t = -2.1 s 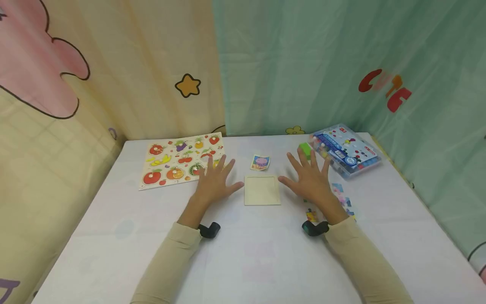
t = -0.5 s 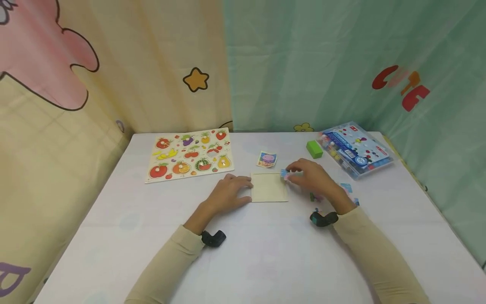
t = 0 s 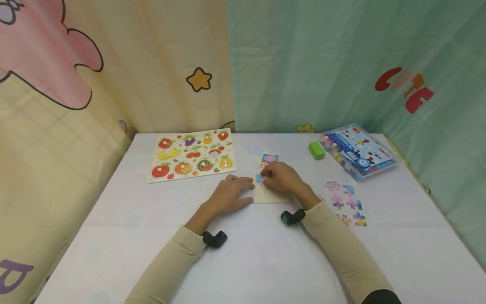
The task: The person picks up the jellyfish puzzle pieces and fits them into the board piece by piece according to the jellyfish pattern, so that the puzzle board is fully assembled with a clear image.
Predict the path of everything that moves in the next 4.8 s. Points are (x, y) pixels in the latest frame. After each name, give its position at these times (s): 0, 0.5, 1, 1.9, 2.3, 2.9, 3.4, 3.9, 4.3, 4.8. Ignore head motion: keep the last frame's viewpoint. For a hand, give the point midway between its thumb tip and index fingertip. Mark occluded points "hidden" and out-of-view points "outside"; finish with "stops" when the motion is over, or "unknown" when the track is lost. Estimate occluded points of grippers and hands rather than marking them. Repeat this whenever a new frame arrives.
pink jellyfish head puzzle piece: (333, 186) (333, 186) (333, 186) (333, 186) (329, 184) (283, 175) (267, 179) stops
right hand: (262, 178) (260, 179) (265, 176) (334, 185) (332, 183) (282, 177) (270, 180) stops

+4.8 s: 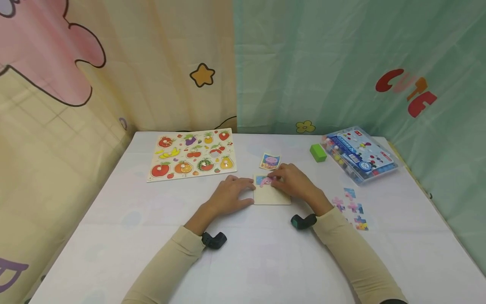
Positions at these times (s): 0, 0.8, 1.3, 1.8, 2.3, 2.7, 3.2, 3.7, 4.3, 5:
light blue corner puzzle piece: (349, 193) (349, 193) (349, 193) (349, 193) (348, 190) (307, 179) (279, 180) stops
right hand: (269, 182) (275, 179) (337, 191) (354, 193) (350, 192) (309, 181) (282, 180) stops

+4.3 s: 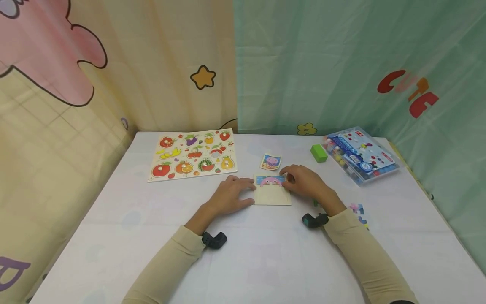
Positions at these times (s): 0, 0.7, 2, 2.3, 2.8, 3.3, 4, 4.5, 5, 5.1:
green and pink edge puzzle piece: (317, 203) (317, 203) (317, 203) (320, 201) (320, 201) (280, 187) (262, 187) stops
right hand: (281, 182) (281, 182) (323, 206) (322, 205) (322, 203) (282, 191) (263, 189) stops

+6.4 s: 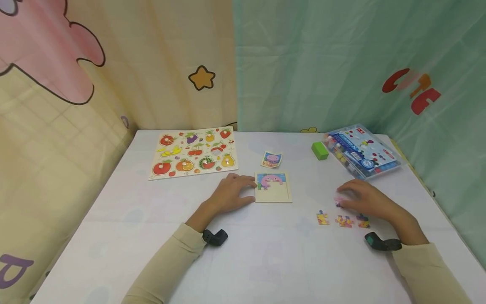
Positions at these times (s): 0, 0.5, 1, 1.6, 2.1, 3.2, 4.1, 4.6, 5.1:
pink jellyfish center puzzle piece: (340, 202) (341, 202) (339, 199) (294, 176) (273, 184) stops
right hand: (338, 199) (345, 206) (343, 203) (297, 179) (275, 186) (271, 187) (272, 187) (273, 186) (306, 188)

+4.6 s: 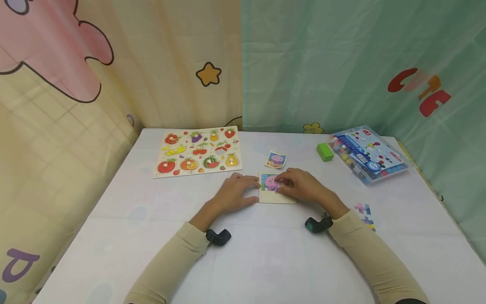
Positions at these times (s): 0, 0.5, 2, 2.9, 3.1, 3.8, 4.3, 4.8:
pink and blue edge puzzle piece: (362, 208) hidden (362, 207) (354, 203) (333, 197) (284, 186) stops
right hand: (277, 187) (311, 190) (365, 209) (360, 207) (338, 200) (286, 189) stops

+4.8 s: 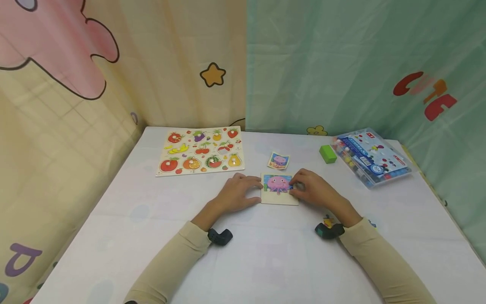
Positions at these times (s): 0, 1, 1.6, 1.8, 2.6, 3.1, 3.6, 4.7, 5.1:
yellow corner puzzle piece: (328, 222) (328, 222) (328, 222) (328, 222) (328, 222) (328, 222) (319, 212) (269, 196) (269, 195)
right hand: (289, 191) (286, 190) (286, 189) (290, 190) (332, 221) (332, 227) (323, 215) (272, 197) (271, 198)

